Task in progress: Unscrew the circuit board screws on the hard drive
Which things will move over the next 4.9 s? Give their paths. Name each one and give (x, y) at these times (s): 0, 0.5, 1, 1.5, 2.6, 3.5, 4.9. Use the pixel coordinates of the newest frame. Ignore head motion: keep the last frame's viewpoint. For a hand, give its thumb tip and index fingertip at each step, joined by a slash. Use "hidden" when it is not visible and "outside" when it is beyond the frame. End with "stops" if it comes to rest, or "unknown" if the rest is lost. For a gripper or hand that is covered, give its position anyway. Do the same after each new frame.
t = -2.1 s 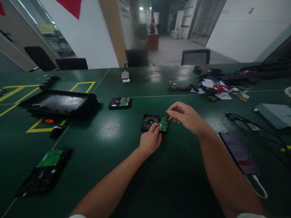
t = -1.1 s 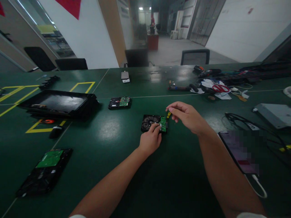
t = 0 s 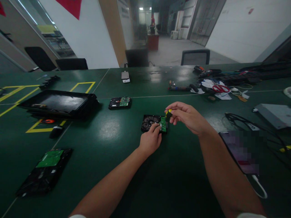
right hand: (170, 112)/(166, 109) (170, 111)/(165, 111) (170, 113)/(167, 111) (169, 111)/(167, 111) (170, 110)/(170, 111) (171, 107)/(171, 107) (172, 108)/(172, 105)

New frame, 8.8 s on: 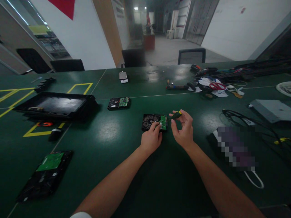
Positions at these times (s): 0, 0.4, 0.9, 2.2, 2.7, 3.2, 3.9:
left hand: (161, 133)/(161, 125) (161, 133)/(161, 125) (161, 133)/(161, 125) (160, 132)/(161, 125) (160, 132)/(160, 125) (162, 132)/(162, 130) (164, 136)/(161, 136)

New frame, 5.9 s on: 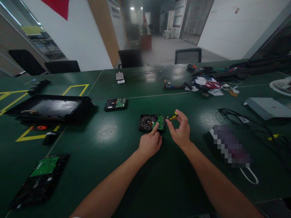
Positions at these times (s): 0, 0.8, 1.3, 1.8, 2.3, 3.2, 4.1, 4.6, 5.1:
left hand: (161, 138)/(157, 139) (161, 138)/(158, 139) (161, 138)/(157, 139) (161, 138)/(158, 138) (161, 138)/(157, 138) (160, 137)/(157, 138) (160, 136)/(160, 126) stops

